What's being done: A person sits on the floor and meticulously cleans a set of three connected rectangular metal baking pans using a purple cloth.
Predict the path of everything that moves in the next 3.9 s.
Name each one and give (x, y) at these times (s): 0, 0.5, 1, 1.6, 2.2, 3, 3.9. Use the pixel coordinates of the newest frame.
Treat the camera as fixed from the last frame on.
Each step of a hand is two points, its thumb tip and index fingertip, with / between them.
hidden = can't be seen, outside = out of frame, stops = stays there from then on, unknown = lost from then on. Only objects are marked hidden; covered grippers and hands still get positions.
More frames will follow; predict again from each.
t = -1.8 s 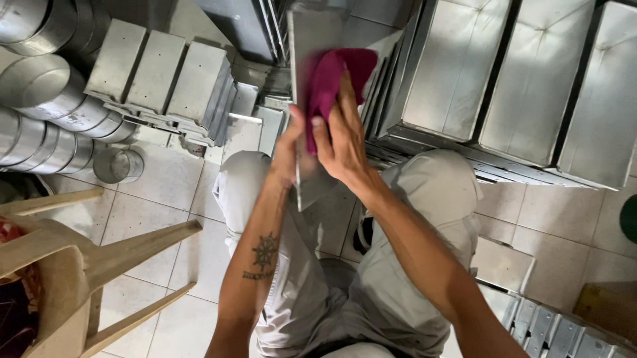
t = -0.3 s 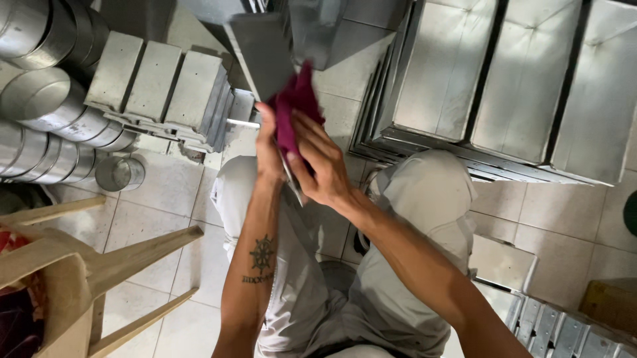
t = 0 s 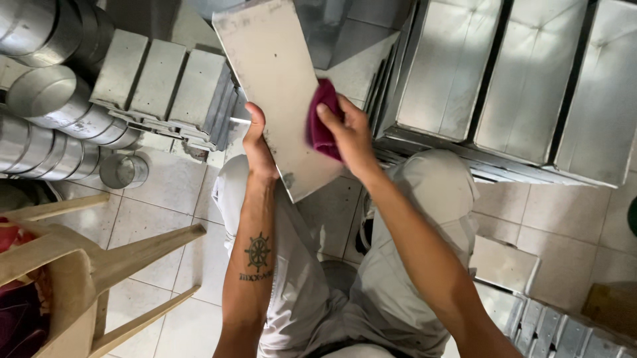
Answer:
purple cloth: (323, 119) (307, 127) (315, 96) (357, 78) (291, 146) (298, 154) (322, 153)
flat metal pan lid with dark stain: (279, 97) (289, 107) (312, 138) (328, 157) (264, 109) (259, 107) (238, 112)
left hand: (248, 105)/(273, 91) (276, 102)/(280, 71) (291, 112)/(330, 108) (339, 135)/(348, 116) (241, 113)/(284, 78) (238, 120)/(276, 76) (190, 112)/(241, 62)
right hand: (315, 121)/(314, 108) (303, 145)/(306, 155) (304, 141)/(296, 125) (356, 107)/(347, 95) (292, 160)/(292, 151) (295, 161)/(297, 153) (306, 143)/(303, 142)

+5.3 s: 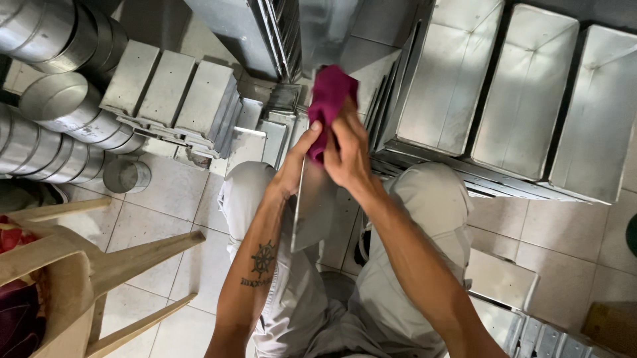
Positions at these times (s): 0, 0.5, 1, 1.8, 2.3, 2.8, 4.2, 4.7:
purple cloth: (329, 104) (330, 109) (314, 118) (308, 137) (320, 175) (328, 163) (320, 125) (344, 95)
flat metal pan lid with dark stain: (314, 169) (307, 151) (299, 140) (285, 126) (262, 121) (267, 123) (302, 122) (332, 150)
left hand: (333, 129)/(339, 122) (285, 129)/(309, 129) (273, 121)/(304, 111) (261, 116)/(295, 101) (228, 112)/(266, 83) (217, 112)/(242, 90) (274, 113)/(307, 106) (323, 127)/(346, 128)
right hand: (325, 128)/(315, 118) (329, 127)/(320, 119) (302, 150)/(299, 132) (306, 147)/(304, 141) (313, 174)/(318, 171) (319, 158)/(315, 154) (314, 152)/(302, 143) (325, 137)/(321, 114)

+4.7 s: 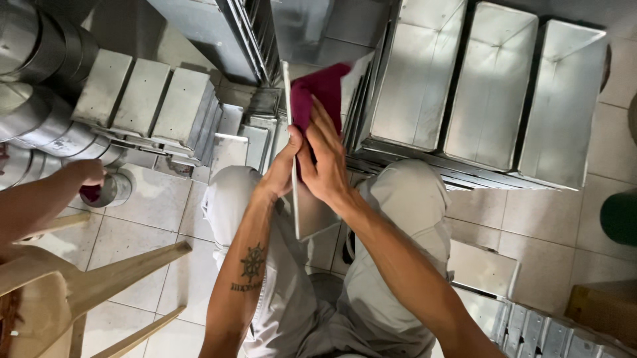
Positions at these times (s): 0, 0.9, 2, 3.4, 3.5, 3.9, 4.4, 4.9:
purple cloth: (317, 96) (309, 98) (301, 103) (311, 164) (318, 172) (314, 159) (320, 102) (312, 102)
flat metal pan lid with dark stain: (311, 151) (312, 173) (296, 162) (255, 144) (244, 144) (267, 95) (305, 143) (308, 155)
left hand: (299, 129)/(324, 129) (288, 137)/(312, 125) (270, 136)/(298, 119) (188, 134)/(246, 89) (173, 130)/(229, 84) (257, 110)/(209, 90) (288, 133)/(313, 129) (306, 143)/(322, 138)
right hand: (301, 139)/(295, 116) (304, 126)/(297, 104) (297, 133)/(282, 119) (297, 155)/(294, 149) (300, 164)/(296, 164) (300, 158)/(302, 149) (305, 125)/(305, 91) (302, 118)/(302, 86)

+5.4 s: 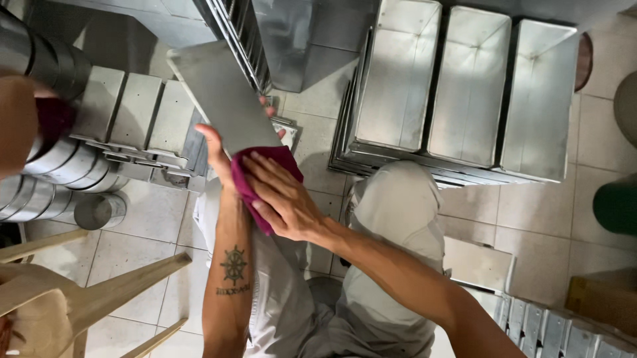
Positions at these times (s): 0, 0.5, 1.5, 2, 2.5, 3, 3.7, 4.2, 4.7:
purple cloth: (264, 181) (257, 151) (370, 301) (387, 289) (391, 302) (401, 274) (408, 226) (396, 220) (380, 195)
flat metal pan lid with dark stain: (231, 121) (237, 121) (350, 227) (367, 215) (369, 228) (377, 202) (387, 138) (396, 115) (403, 80)
left hand: (207, 133)/(252, 102) (221, 130)/(253, 111) (338, 212)/(353, 203) (354, 202)/(363, 190) (355, 218)/(369, 208) (341, 206)/(347, 180) (358, 222)/(346, 174) (361, 194)/(354, 162) (363, 154)/(355, 125)
right hand: (256, 202)/(242, 173) (259, 168)/(251, 137) (357, 283)/(359, 285) (385, 264)/(384, 270) (388, 276)/(389, 282) (401, 244)/(399, 246) (431, 200)/(423, 193) (391, 201)/(396, 211) (383, 170)/(383, 186)

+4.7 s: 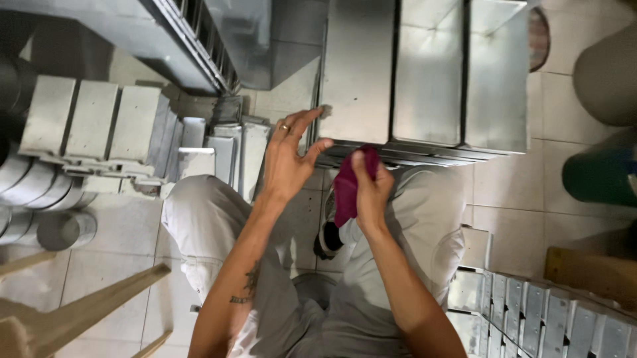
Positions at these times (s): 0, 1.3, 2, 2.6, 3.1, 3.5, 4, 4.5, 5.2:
purple cloth: (351, 185) (245, 168) (243, 162) (239, 104) (232, 93) (220, 117) (239, 100) (236, 125) (224, 117)
flat metal pan lid: (196, 164) (199, 192) (211, 182) (242, 148) (242, 150) (192, 101) (218, 111) (219, 138) (247, 174)
left hand: (330, 145)/(318, 115) (203, 215)/(182, 206) (215, 209)/(208, 204) (253, 211)/(223, 166) (274, 215)/(235, 158) (176, 124)/(215, 105) (210, 127)/(217, 111) (176, 133)/(163, 121) (196, 138)/(235, 119)
right hand: (353, 159)/(354, 176) (259, 182)/(274, 188) (247, 166)/(256, 173) (228, 135)/(221, 119) (229, 116)/(219, 92) (223, 146)/(220, 155) (238, 116)/(231, 114) (235, 116)/(236, 108) (227, 143)/(201, 118)

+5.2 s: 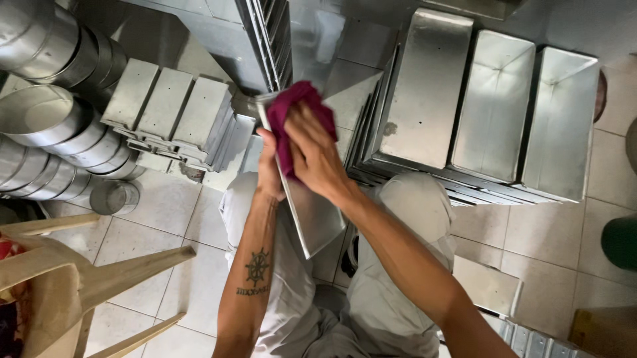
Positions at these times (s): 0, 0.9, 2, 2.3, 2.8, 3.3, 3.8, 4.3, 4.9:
purple cloth: (297, 119) (276, 153) (306, 112) (291, 165) (338, 149) (323, 156) (293, 163) (295, 118) (343, 200)
flat metal pan lid: (302, 174) (283, 153) (309, 163) (251, 136) (249, 140) (263, 121) (247, 105) (280, 115) (302, 119)
left hand: (265, 134)/(298, 123) (238, 137)/(284, 112) (272, 129)/(308, 115) (207, 125)/(252, 93) (194, 128)/(243, 91) (252, 130)/(281, 96) (235, 129)/(281, 99) (262, 140)/(296, 122) (300, 175)/(326, 133)
right hand: (293, 142)/(279, 117) (271, 176)/(261, 159) (294, 150)/(289, 123) (295, 189)/(276, 179) (349, 149)/(339, 147) (319, 152)/(325, 147) (296, 188)/(294, 187) (279, 159)/(276, 124) (318, 239)/(324, 186)

